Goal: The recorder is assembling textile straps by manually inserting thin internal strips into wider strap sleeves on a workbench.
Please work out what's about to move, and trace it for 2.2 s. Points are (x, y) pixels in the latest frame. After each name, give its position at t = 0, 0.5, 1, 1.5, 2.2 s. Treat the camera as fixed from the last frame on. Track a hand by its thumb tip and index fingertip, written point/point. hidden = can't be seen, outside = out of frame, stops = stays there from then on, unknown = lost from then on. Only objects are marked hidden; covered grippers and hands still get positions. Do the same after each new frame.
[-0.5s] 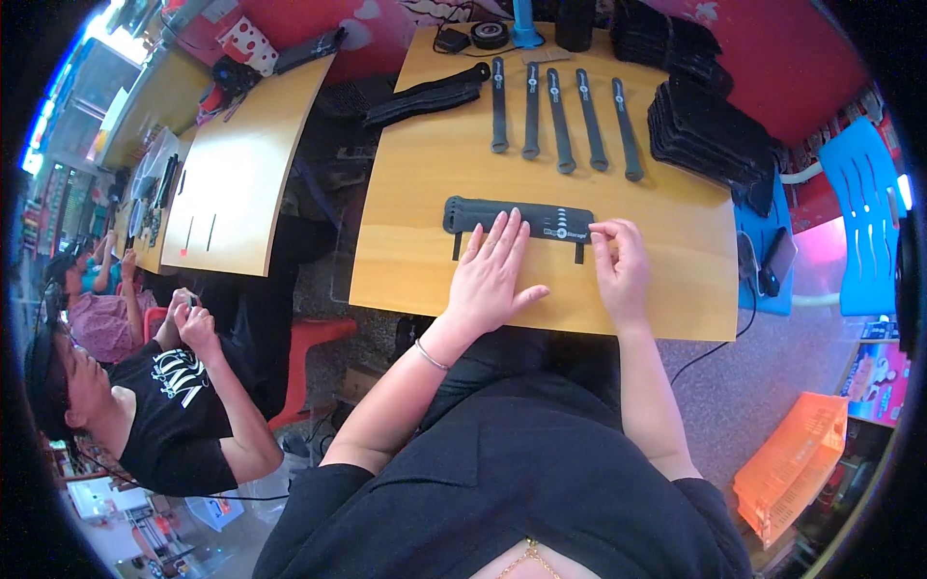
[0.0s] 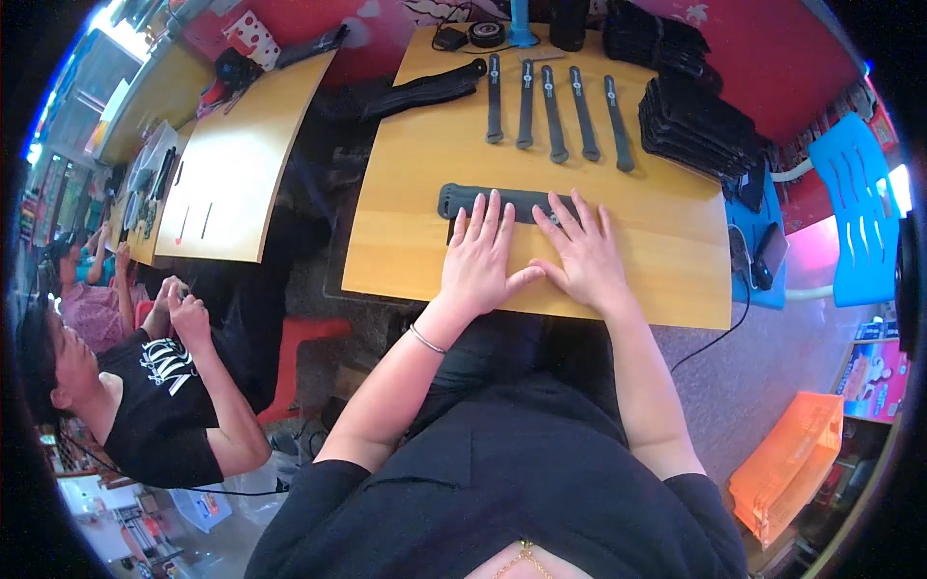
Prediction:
left hand: (545, 263)/(511, 202) (537, 256)/(504, 198) (512, 255)/(521, 238) (475, 224)/(493, 232) (458, 219)/(478, 232)
right hand: (538, 259)/(543, 208) (544, 246)/(564, 194) (616, 209)/(641, 182) (608, 214)/(602, 210) (463, 237)/(457, 210)

